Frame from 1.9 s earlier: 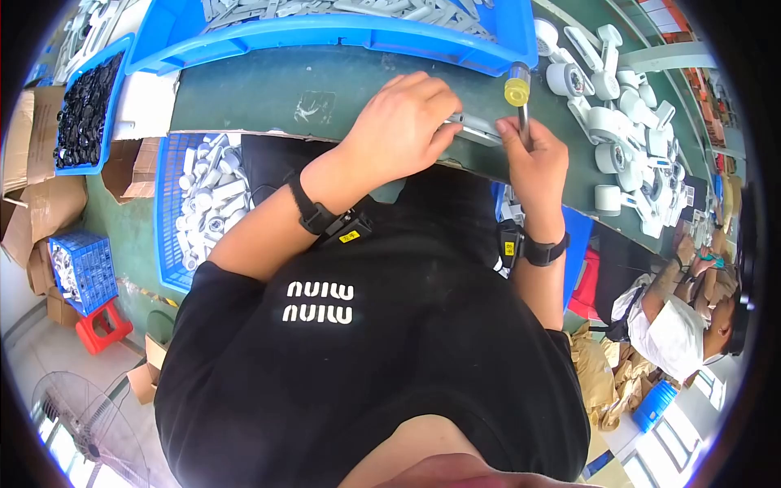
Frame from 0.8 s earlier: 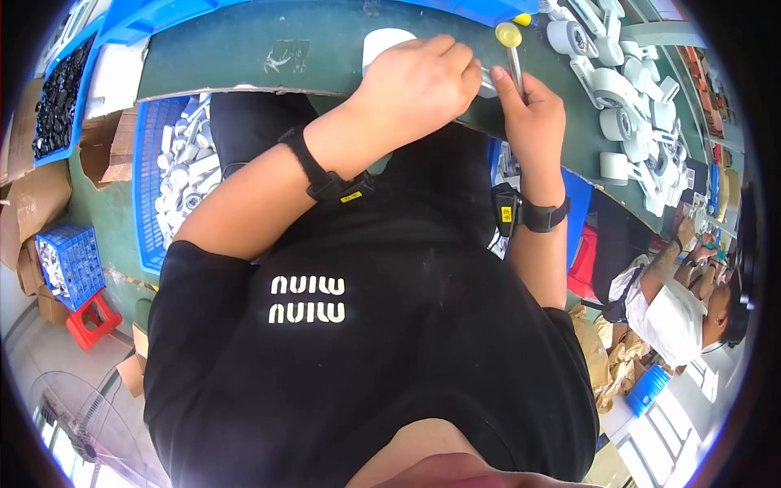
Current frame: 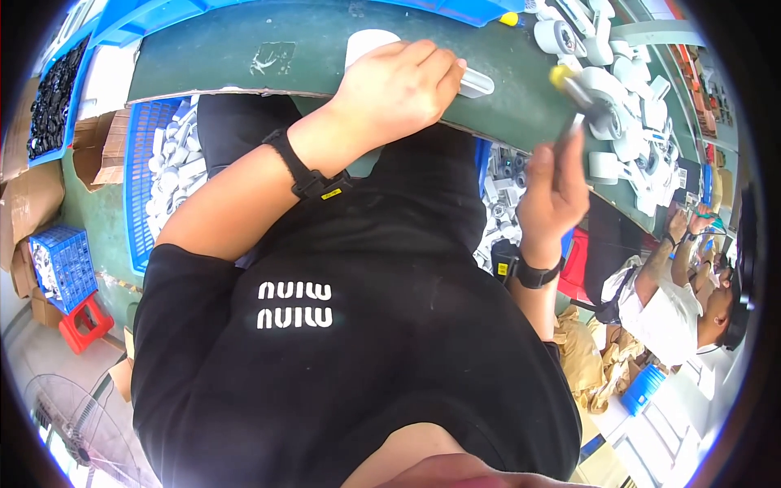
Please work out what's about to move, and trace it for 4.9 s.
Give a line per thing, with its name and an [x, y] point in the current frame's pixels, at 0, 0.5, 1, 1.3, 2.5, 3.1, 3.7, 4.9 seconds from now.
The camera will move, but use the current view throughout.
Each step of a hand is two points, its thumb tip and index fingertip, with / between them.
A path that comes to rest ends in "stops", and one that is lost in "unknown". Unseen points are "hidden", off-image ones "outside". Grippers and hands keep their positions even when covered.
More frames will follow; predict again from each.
small mallet with yellow and black tips: [572, 132] [526, 121] [562, 120] [561, 120] [528, 106] [482, 105] [478, 100] [529, 90]
white handheld fan body: [419, 66] [415, 66] [419, 65] [417, 66] [455, 68] [450, 64] [450, 67] [388, 53]
gray plastic cover strip: [470, 79] [466, 78] [470, 79] [468, 80] [435, 64] [419, 61] [420, 64] hidden
left hand: [443, 80]/[453, 64] [440, 78]/[451, 63] [444, 79]/[452, 63] [444, 78]/[455, 62] [430, 77]/[428, 64] [429, 75]/[417, 36] [431, 78]/[414, 36] [465, 60]/[467, 37]
right hand: [539, 149]/[564, 120] [522, 151]/[535, 110] [535, 146]/[555, 107] [534, 141]/[550, 103] [520, 135]/[535, 94] [488, 130]/[492, 84] [500, 126]/[512, 80] [522, 108]/[519, 74]

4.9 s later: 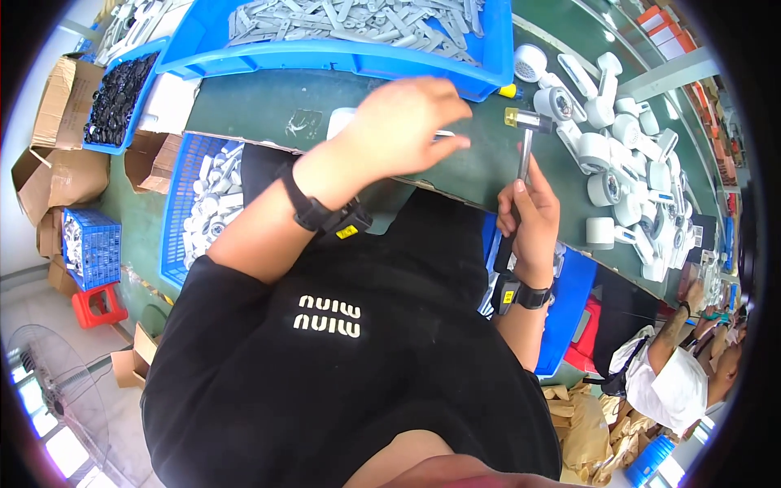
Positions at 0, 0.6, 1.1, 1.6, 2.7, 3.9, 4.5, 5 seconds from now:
small mallet with yellow and black tips: [525, 161] [526, 167] [522, 161] [512, 129] [461, 126] [503, 174] [515, 174] [517, 150]
white handheld fan body: [390, 131] [392, 138] [392, 138] [388, 133] [396, 134] [392, 135] [412, 139] [406, 121]
gray plastic cover strip: hidden hidden [431, 69] [444, 142] [421, 139] [431, 140] [426, 174] [393, 122]
left hand: [459, 136]/[462, 115] [383, 21]/[392, 13] [421, 77]/[413, 72] [429, 153]/[430, 121] [405, 148]/[393, 136] [406, 148]/[415, 141] [408, 165]/[428, 162] [385, 129]/[387, 120]
right hand: [515, 178]/[518, 146] [508, 184]/[506, 156] [497, 171]/[491, 169] [480, 133]/[474, 133] [444, 135]/[448, 139] [489, 203]/[503, 162] [499, 194]/[511, 159] [497, 181]/[522, 129]

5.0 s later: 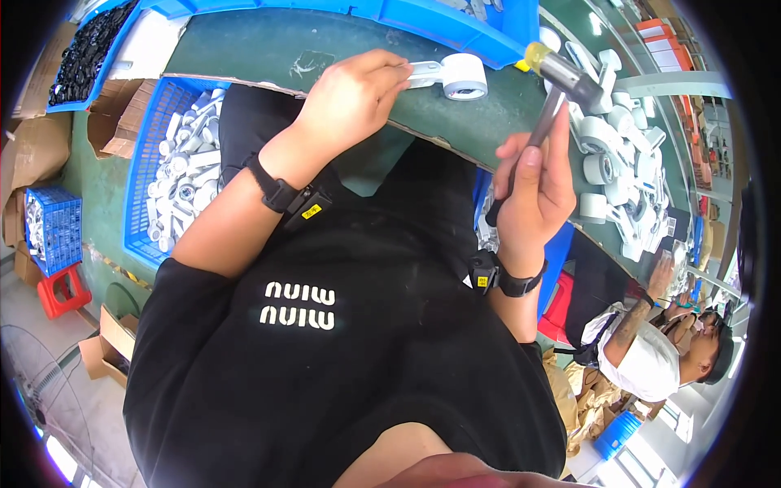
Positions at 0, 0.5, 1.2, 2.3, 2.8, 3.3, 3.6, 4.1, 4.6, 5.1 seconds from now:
small mallet with yellow and black tips: [545, 120] [468, 100] [468, 96] [463, 102] [456, 110] [440, 115] [492, 119] [601, 205] [516, 116] [527, 123]
white handheld fan body: [426, 76] [423, 74] [423, 76] [420, 75] [427, 77] [421, 77] [426, 76] [158, 122] [186, 165] hidden
white handheld fan body: [611, 212] [611, 212] [611, 212] [611, 212] [611, 212] [611, 212] [611, 212] [604, 217] [479, 116] [448, 100]
gray plastic cover strip: [412, 74] [414, 72] [413, 74] [390, 73] [395, 76] [385, 77] [400, 74] hidden hidden hidden
left hand: [403, 81]/[406, 71] [405, 82]/[411, 73] [405, 84]/[409, 73] [406, 77]/[393, 38] [404, 86]/[389, 42] [400, 87]/[387, 46] [403, 87]/[395, 67] [140, 127]/[146, 124] [183, 174]/[174, 171] [325, 49]/[338, 36]
right hand: [523, 146]/[552, 102] [468, 129]/[471, 84] [464, 127]/[470, 81] [462, 130]/[462, 86] [447, 134]/[452, 85] [432, 144]/[415, 93] [483, 142]/[498, 96] [580, 206]/[605, 205] [469, 130]/[505, 97] [484, 137]/[497, 115]

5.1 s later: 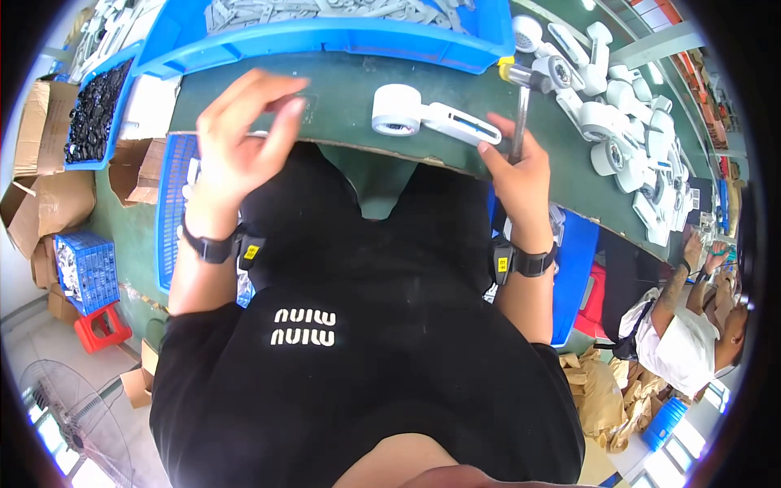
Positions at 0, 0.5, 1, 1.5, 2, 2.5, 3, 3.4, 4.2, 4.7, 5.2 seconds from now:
small mallet with yellow and black tips: [521, 122] [523, 124] [534, 123] [531, 125] [524, 131] [529, 132] [568, 134] [534, 111] [516, 109] [499, 105] [570, 156]
gray plastic cover strip: hidden hidden hidden hidden hidden hidden [494, 97] [462, 114] [463, 118] [476, 122] [481, 122]
left hand: [295, 98]/[302, 84] [436, 6]/[449, 7] [435, 8]/[437, 6] outside outside outside [466, 90]/[477, 80] [448, 119]/[448, 86] [450, 124]/[437, 114] [459, 132]/[456, 124] [456, 124]/[455, 125]
right hand: [479, 146]/[490, 119] [488, 139]/[489, 126] [494, 137]/[499, 116] [495, 141]/[492, 123] [488, 148]/[488, 129] [495, 151]/[490, 131] [529, 127]/[528, 100] [496, 117]/[491, 112] [487, 119]/[487, 120] [483, 116]/[485, 122] [557, 176]/[575, 138]

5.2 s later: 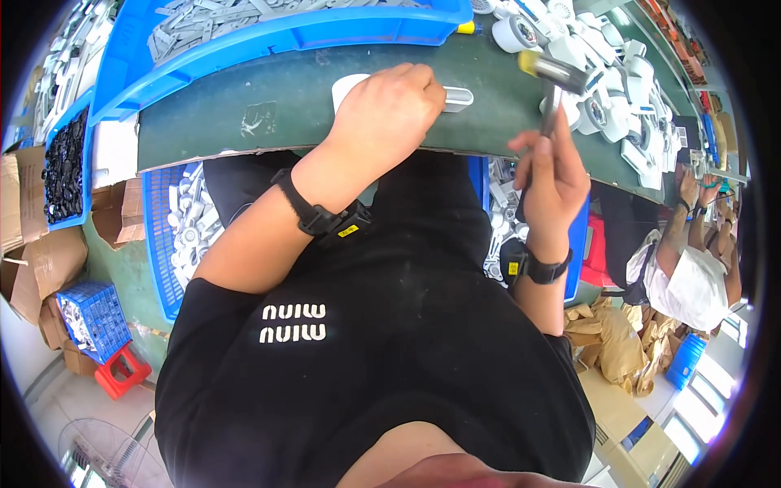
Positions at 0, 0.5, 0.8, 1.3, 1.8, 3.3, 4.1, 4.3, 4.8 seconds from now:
small mallet with yellow and black tips: [549, 116] [540, 124] [532, 119] [492, 119] [486, 100] [477, 84] [493, 87] [497, 88] [488, 73]
white handheld fan body: [402, 96] [402, 97] [399, 100] [411, 88] [416, 83] [318, 80] [361, 102] [361, 102] [365, 98]
gray plastic cover strip: [450, 95] [450, 95] [457, 108] [391, 98] [403, 92] hidden hidden hidden hidden
left hand: [425, 102]/[423, 103] [426, 100]/[424, 101] [427, 111]/[437, 100] [385, 109]/[390, 96] [391, 104]/[393, 94] [374, 78]/[379, 47] outside outside [412, 111]/[423, 81]
right hand: [539, 139]/[551, 97] [510, 149]/[516, 109] [520, 144]/[532, 107] [491, 148]/[495, 107] [472, 133]/[468, 84] [469, 111]/[468, 67] [476, 112]/[469, 74] [475, 108]/[463, 82] [457, 85]/[447, 87]

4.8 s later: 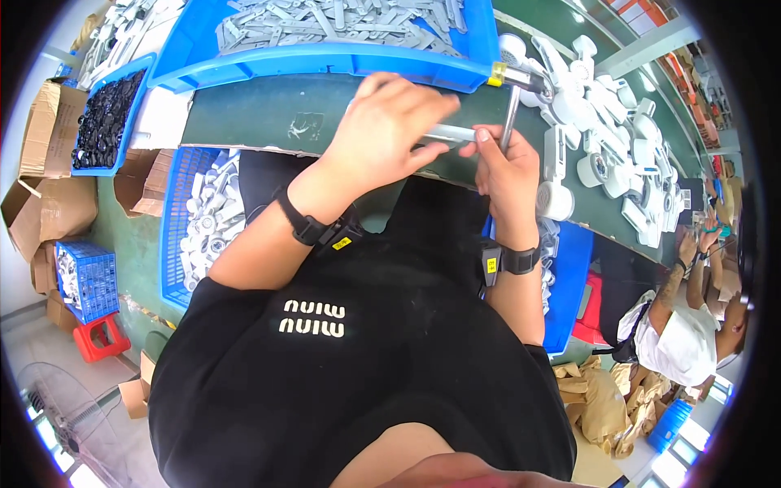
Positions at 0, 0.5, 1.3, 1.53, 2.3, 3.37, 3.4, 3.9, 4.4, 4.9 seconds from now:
small mallet with yellow and black tips: [509, 122] [486, 113] [474, 118] [472, 116] [524, 169] [526, 148] [527, 145] [469, 141] [510, 135] [521, 135]
white handheld fan body: [403, 127] [400, 127] [407, 128] [403, 128] [404, 127] [428, 119] stops
gray plastic cover strip: [445, 132] [428, 130] [448, 134] [445, 134] [446, 133] [412, 124] stops
left hand: [441, 144]/[454, 120] [411, 138]/[407, 123] [431, 147]/[428, 139] [430, 141]/[430, 134] [429, 138]/[429, 136] [399, 135]/[405, 122] stops
right hand: [481, 129]/[473, 129] [460, 126]/[458, 129] [454, 129]/[452, 133] [451, 128]/[451, 132] [508, 189]/[519, 150] [501, 175]/[517, 128] [503, 173]/[522, 126] [475, 169]/[470, 123] [495, 152]/[514, 109] [509, 162]/[527, 116]

